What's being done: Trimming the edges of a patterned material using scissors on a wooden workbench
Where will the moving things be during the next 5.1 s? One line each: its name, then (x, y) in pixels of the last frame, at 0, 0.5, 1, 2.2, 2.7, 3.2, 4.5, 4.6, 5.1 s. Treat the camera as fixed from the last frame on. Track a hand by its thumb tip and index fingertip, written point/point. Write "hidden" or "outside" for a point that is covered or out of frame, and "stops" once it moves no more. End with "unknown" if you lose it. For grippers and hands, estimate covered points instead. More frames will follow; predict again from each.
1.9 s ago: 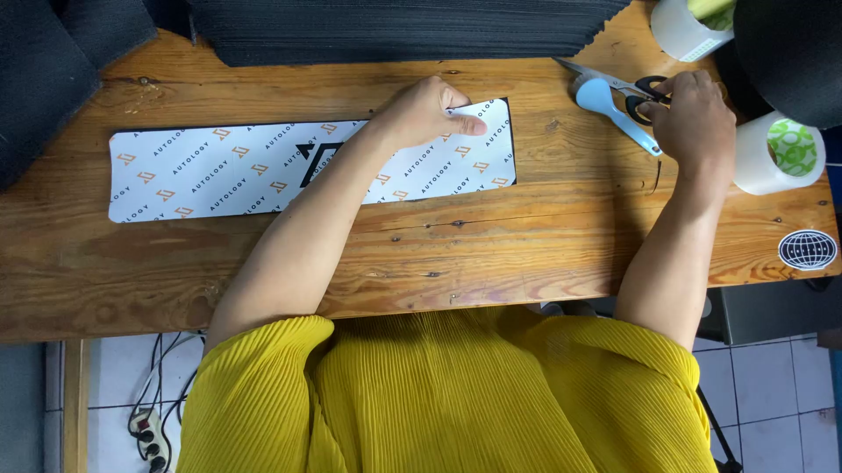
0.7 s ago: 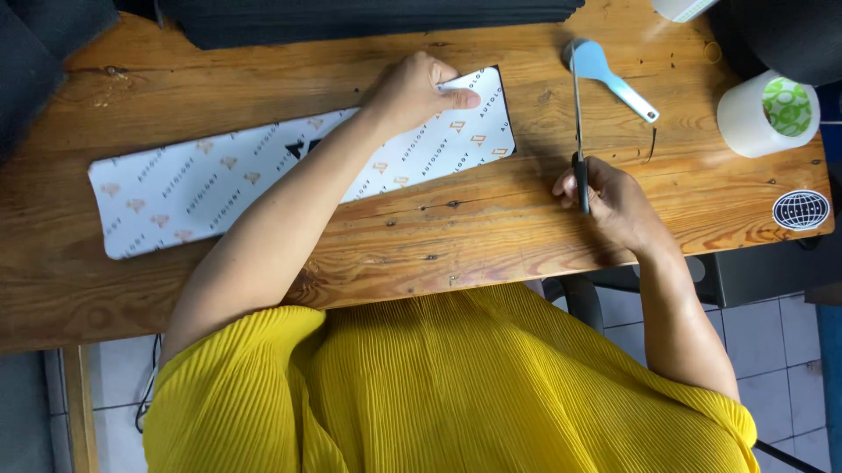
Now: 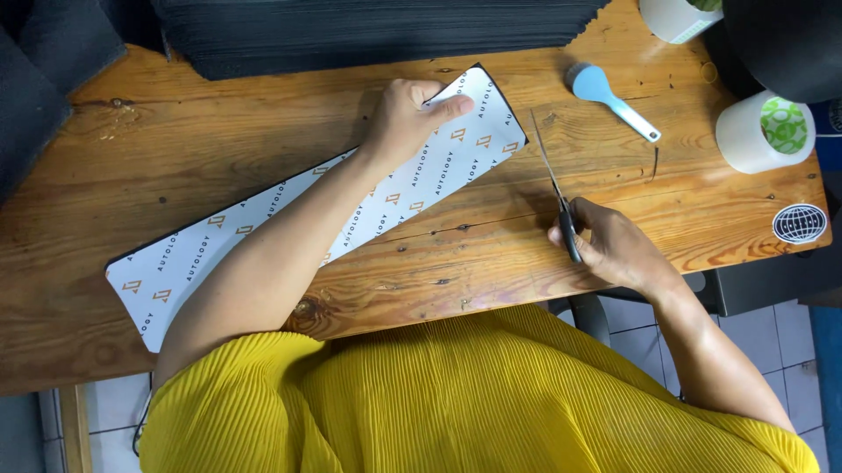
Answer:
black-handled scissors: (556, 191) (551, 191) (544, 183) (546, 172) (546, 173) (548, 175) (543, 178) (543, 177) (546, 171)
left hand: (473, 101)/(411, 109) (473, 101)/(415, 115) (476, 103)/(414, 114) (476, 99)/(418, 114) (475, 102)/(419, 117) (478, 104)/(422, 118) (474, 108)/(427, 123) (473, 109)/(439, 119) (470, 105)/(433, 120)
right hand: (553, 232)/(567, 241) (552, 228)/(557, 246) (543, 223)/(555, 242) (544, 212)/(554, 234) (545, 211)/(560, 233) (551, 217)/(571, 229) (534, 218)/(573, 222) (534, 219)/(576, 221) (538, 215)/(570, 214)

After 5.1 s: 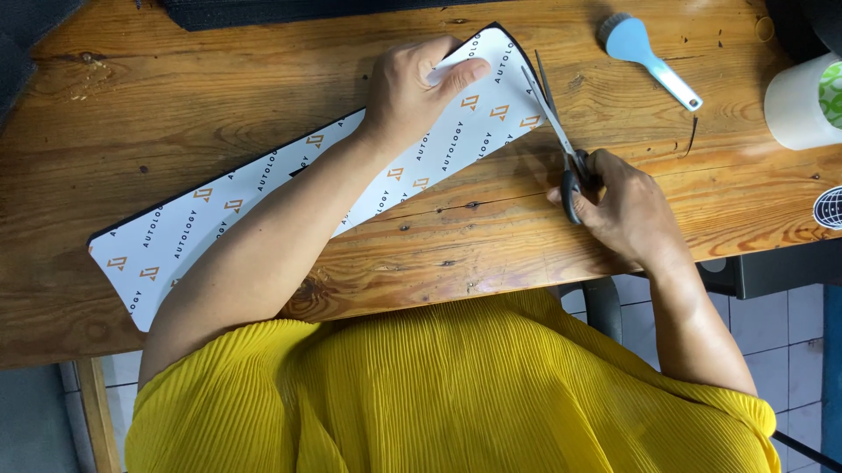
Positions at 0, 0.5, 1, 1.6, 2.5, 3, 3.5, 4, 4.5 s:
white patterned sheet with black backing: (318, 179) (324, 177) (323, 180) (299, 179) (304, 199) (310, 198) (307, 195) (307, 190) (312, 188)
black-handled scissors: (566, 143) (592, 69) (554, 77) (534, 103) (548, 82) (549, 78) (575, 123) (565, 160) (557, 152)
left hand: (484, 64)/(440, 81) (490, 69)/(427, 84) (494, 69)/(428, 75) (487, 89)/(465, 88) (482, 84)/(477, 77) (486, 128)/(498, 89) (483, 124)/(488, 85) (484, 118)/(480, 79) (486, 119)/(474, 82)
right hand: (553, 193)/(589, 192) (530, 115)/(582, 89) (516, 113)/(563, 94) (503, 131)/(546, 118) (509, 120)/(551, 104) (507, 120)/(553, 104) (559, 175)/(595, 161) (567, 217)/(606, 212) (558, 205)/(603, 202)

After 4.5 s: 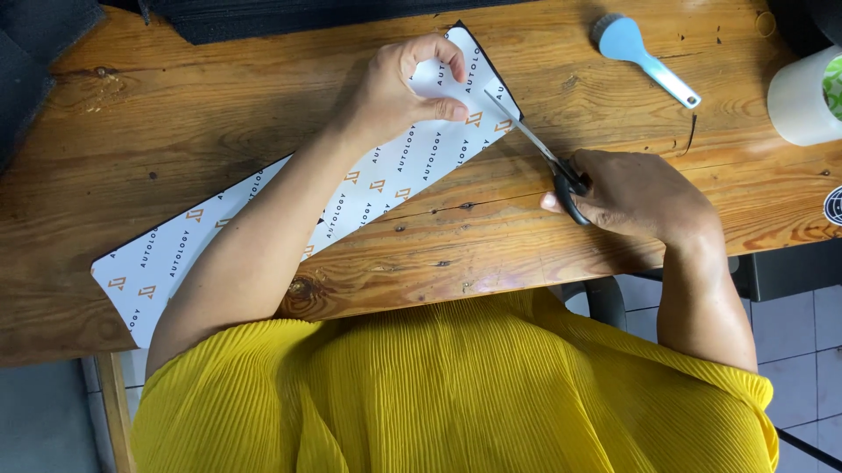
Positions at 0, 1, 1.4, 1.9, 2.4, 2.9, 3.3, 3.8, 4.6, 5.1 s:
right hand: (545, 202)/(591, 198) (539, 197)/(584, 188) (536, 193)/(583, 185) (535, 196)/(581, 185) (535, 195)/(585, 186) (534, 192)/(582, 184) (532, 190)/(577, 183) (538, 187)/(557, 182) (532, 193)/(570, 182) (533, 191)/(564, 178)

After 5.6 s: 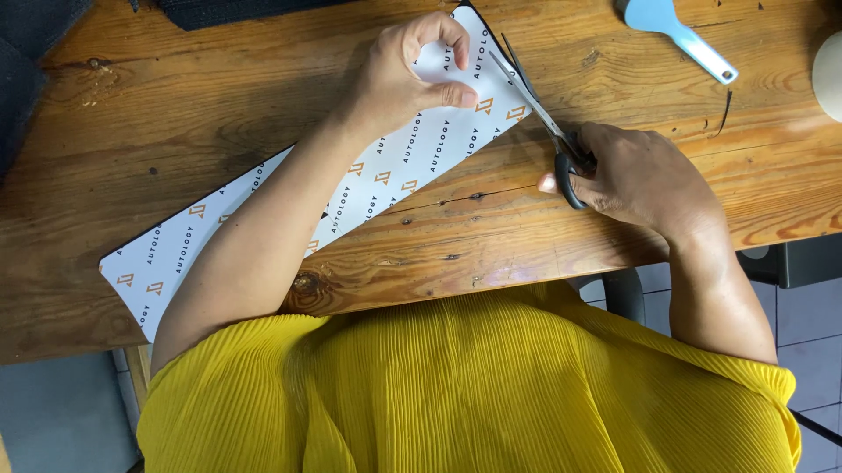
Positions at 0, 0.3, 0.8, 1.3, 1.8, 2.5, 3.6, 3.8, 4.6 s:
white patterned sheet with black backing: (313, 179) (314, 178) (315, 179) (314, 178) (313, 179) (315, 178) (323, 177) (307, 174) (260, 162)
black-handled scissors: (550, 125) (551, 124) (550, 124) (550, 124) (549, 126) (551, 124) (555, 122) (549, 119) (508, 81)
left hand: (481, 103)/(458, 68) (479, 102)/(456, 69) (481, 105)/(456, 70) (481, 104)/(455, 70) (482, 106)/(454, 73) (483, 103)/(456, 72) (479, 86)/(465, 69) (460, 85)/(454, 61) (401, 33)/(393, 11)
right hand: (542, 185)/(589, 171) (547, 177)/(581, 162) (541, 184)/(590, 172) (539, 186)/(588, 166) (541, 189)/(592, 170) (542, 188)/(595, 170) (552, 186)/(597, 171) (547, 177)/(580, 161) (518, 143)/(520, 93)

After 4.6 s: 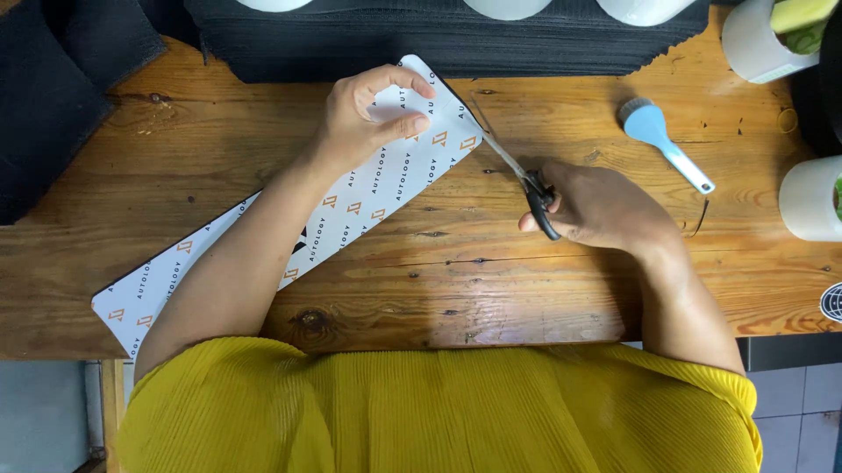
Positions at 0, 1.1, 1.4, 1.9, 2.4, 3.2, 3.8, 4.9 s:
white patterned sheet with black backing: (283, 213) (299, 203) stops
black-handled scissors: (516, 168) (499, 174) (497, 174) (498, 176) stops
left hand: (431, 120)/(426, 99) (436, 133)/(430, 121) (436, 134)/(429, 125) (436, 135)/(425, 126) stops
right hand: (520, 225)/(524, 178) (506, 241)/(537, 214) (502, 242)/(540, 209) (506, 242)/(546, 215) (507, 239)/(547, 215) (509, 246)/(549, 219) (506, 246)/(547, 215) (522, 227)/(545, 213)

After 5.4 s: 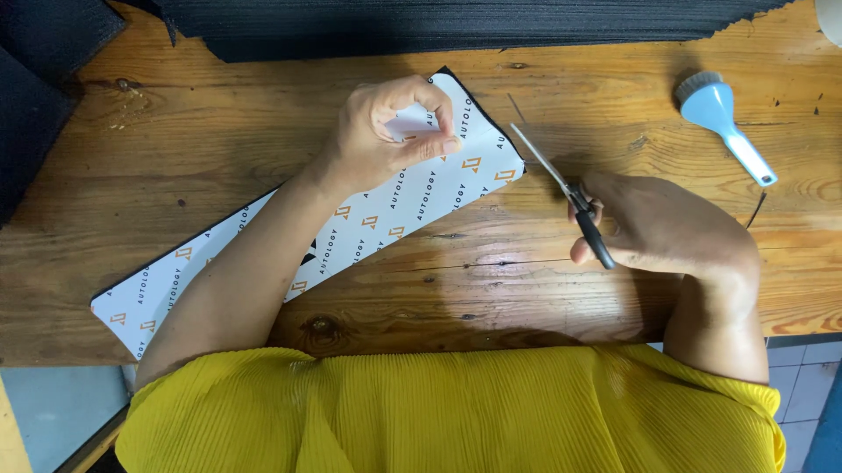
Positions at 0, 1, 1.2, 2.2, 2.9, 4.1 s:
black-handled scissors: (564, 188) (545, 186) (544, 183) (536, 173) (534, 173) (531, 165)
right hand: (579, 258)/(590, 231) (555, 254)/(550, 220) (558, 253)/(554, 223) (538, 252)/(579, 224) (537, 248)/(582, 214) (531, 241)/(579, 206)

